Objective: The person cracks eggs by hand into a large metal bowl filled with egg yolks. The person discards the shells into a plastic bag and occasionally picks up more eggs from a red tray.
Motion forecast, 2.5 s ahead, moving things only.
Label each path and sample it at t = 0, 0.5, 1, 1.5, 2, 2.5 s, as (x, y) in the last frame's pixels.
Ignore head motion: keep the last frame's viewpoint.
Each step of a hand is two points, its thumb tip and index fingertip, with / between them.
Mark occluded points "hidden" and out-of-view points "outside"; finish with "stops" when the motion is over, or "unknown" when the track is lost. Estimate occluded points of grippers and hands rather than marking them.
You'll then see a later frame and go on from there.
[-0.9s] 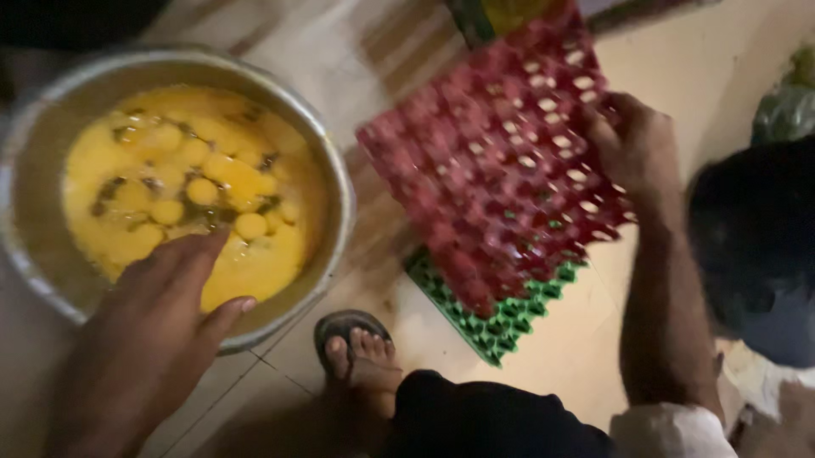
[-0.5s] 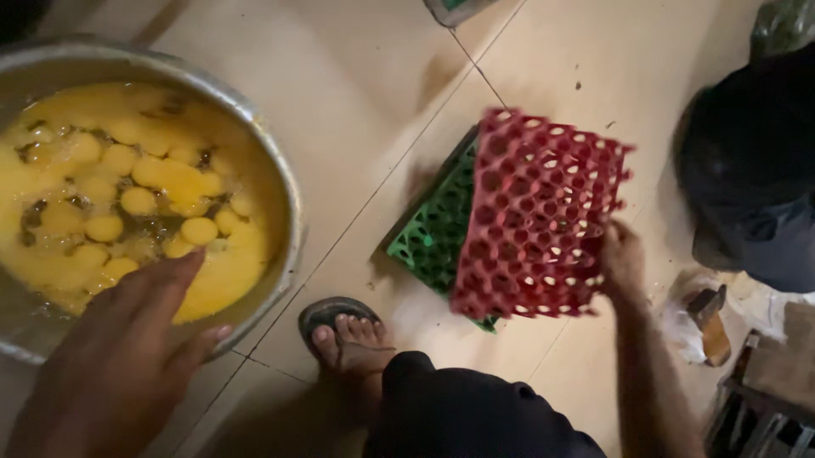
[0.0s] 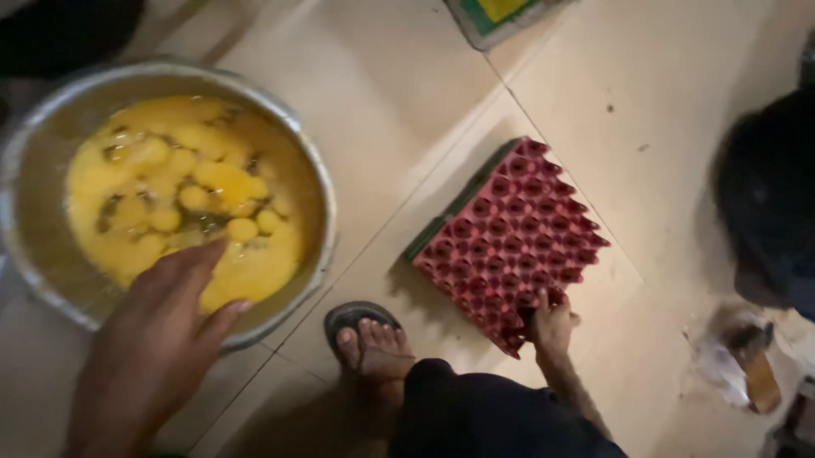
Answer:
red plastic egg tray: (512, 246) (494, 196) (491, 172) (430, 220) stops
large metal bowl of egg yolks: (168, 204) (168, 204) (168, 204) (168, 204) (219, 211) (204, 207)
left hand: (243, 304)/(218, 236) (229, 334)/(219, 255) (146, 446)/(154, 335) (161, 432)/(180, 339) (228, 393)/(237, 318) (124, 414)/(122, 334)
right hand: (544, 287)/(555, 289) (526, 237)/(522, 229) (521, 206)/(531, 207) (328, 226)/(306, 189) (334, 220)/(343, 180) (339, 228)/(345, 217)

